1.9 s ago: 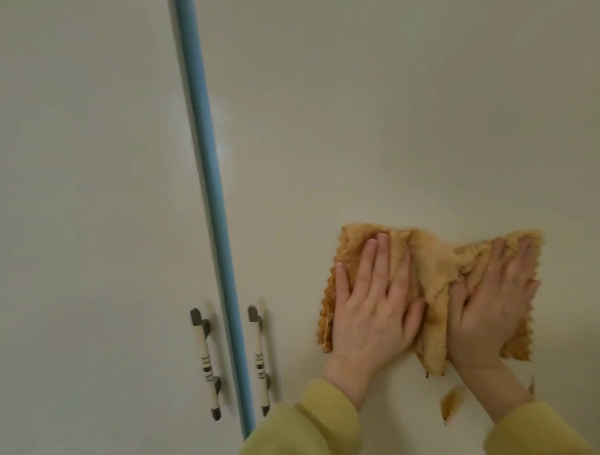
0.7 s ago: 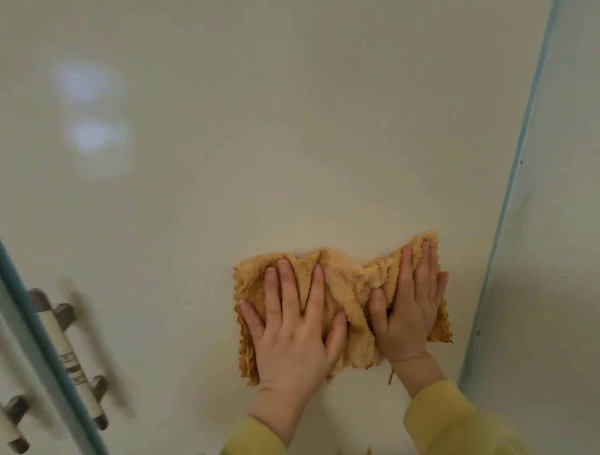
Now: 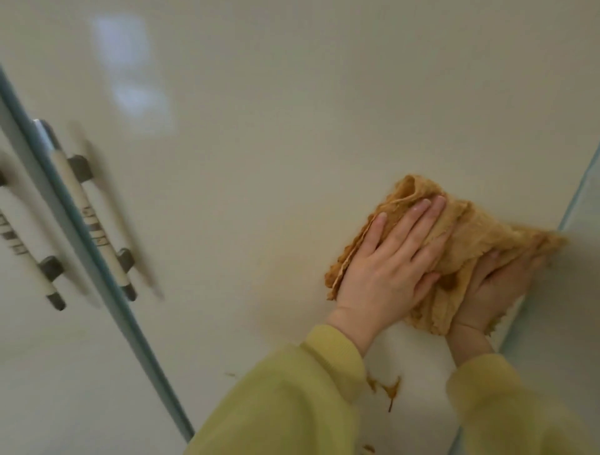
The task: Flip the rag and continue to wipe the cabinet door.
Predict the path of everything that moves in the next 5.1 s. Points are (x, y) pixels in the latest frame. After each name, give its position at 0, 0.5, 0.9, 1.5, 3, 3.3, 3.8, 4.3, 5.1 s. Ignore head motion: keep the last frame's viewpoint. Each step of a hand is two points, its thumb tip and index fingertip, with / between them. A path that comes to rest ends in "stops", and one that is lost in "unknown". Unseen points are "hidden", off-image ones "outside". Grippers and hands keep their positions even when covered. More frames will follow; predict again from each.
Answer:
orange scalloped cleaning rag: (450, 255) (264, 265) (251, 279) (426, 301) (279, 416) (284, 425) (337, 379) (412, 313) (321, 437)
left hand: (429, 261)/(439, 211) (258, 275)/(225, 215) (258, 289)/(228, 236) (416, 305)/(412, 260) (274, 414)/(258, 396) (280, 422)/(266, 405) (331, 388)/(333, 352) (412, 328)/(421, 289) (309, 438)/(314, 405)
right hand: (499, 239)/(535, 238) (318, 231)/(367, 196) (278, 264)/(294, 220) (479, 278)/(520, 258) (284, 404)/(290, 376) (289, 414)/(290, 387) (347, 375)/(364, 346) (435, 313)/(464, 288) (337, 427)/(356, 393)

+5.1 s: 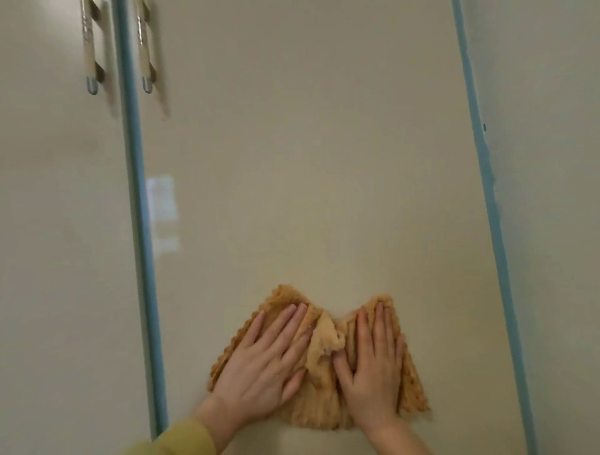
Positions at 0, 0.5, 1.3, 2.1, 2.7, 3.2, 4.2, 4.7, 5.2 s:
orange scalloped cleaning rag: (322, 361) (237, 180) (227, 352) (378, 299) (429, 365) (407, 450) outside outside outside
left hand: (306, 361)/(309, 319) (218, 184)/(207, 137) (231, 368)/(208, 316) (368, 318)/(361, 268) (422, 380)/(421, 333) outside/(401, 409) outside outside outside/(353, 448)
right hand: (340, 335)/(357, 297) (255, 157)/(276, 119) (230, 340)/(224, 297) (390, 281)/(403, 244) (440, 356)/(464, 323) (413, 439)/(438, 402) outside/(226, 444) outside outside/(367, 432)

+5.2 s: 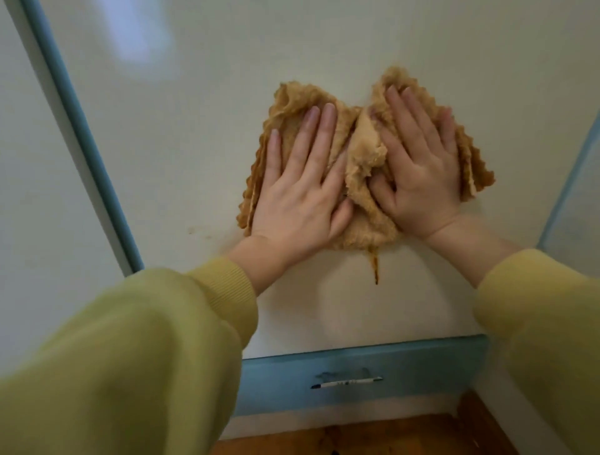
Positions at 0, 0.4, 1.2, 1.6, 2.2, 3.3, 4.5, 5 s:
orange scalloped cleaning rag: (359, 169) (447, 213) (286, 263) (207, 247) (229, 336) (419, 338) (184, 379) (159, 384)
left hand: (349, 191)/(344, 127) (429, 221)/(445, 172) (265, 270)/(287, 230) (213, 271)/(188, 239) (237, 358)/(214, 323) (405, 350)/(433, 329) (150, 402)/(178, 378) (116, 432)/(152, 399)
right hand: (367, 154)/(370, 104) (467, 198)/(495, 163) (314, 261)/(318, 221) (202, 218)/(181, 197) (218, 311)/(201, 306) (429, 328)/(447, 316) (212, 374)/(256, 345) (189, 385)/(214, 352)

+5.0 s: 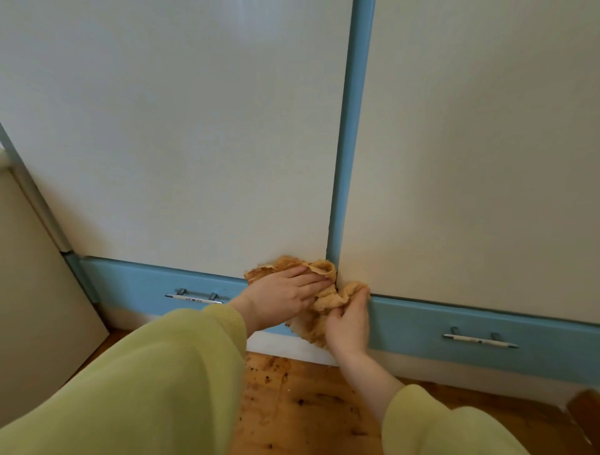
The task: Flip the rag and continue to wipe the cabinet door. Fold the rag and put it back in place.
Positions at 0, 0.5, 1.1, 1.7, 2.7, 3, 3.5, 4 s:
orange scalloped cleaning rag: (313, 298) (295, 280) (456, 293) (481, 278) (428, 278) (454, 254) (409, 222) (422, 196)
left hand: (282, 325)/(310, 308) (239, 297)/(275, 263) (410, 303)/(396, 271) (401, 257)/(390, 231) (369, 184)/(386, 195) (544, 164)/(470, 185) (406, 136)/(398, 151) (376, 118)/(368, 128)
right hand: (338, 305)/(355, 285) (331, 274)/(338, 266) (494, 241)/(515, 228) (553, 239)/outside (528, 219)/(532, 210) (486, 160)/(467, 179) (512, 208)/(518, 212) (509, 129)/(534, 128)

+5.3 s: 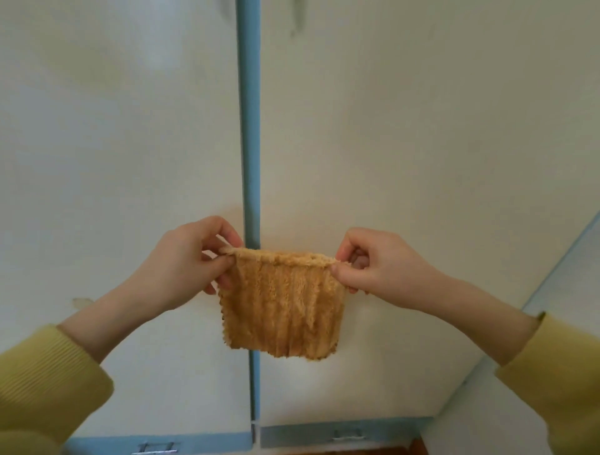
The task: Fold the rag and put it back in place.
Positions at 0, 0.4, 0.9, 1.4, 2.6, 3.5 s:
orange scalloped cleaning rag: (282, 304) (217, 158) hidden hidden hidden outside
left hand: (226, 255)/(239, 249) (126, 110)/(156, 104) unknown
right hand: (329, 267)/(338, 267) (310, 133)/(322, 114) outside unknown

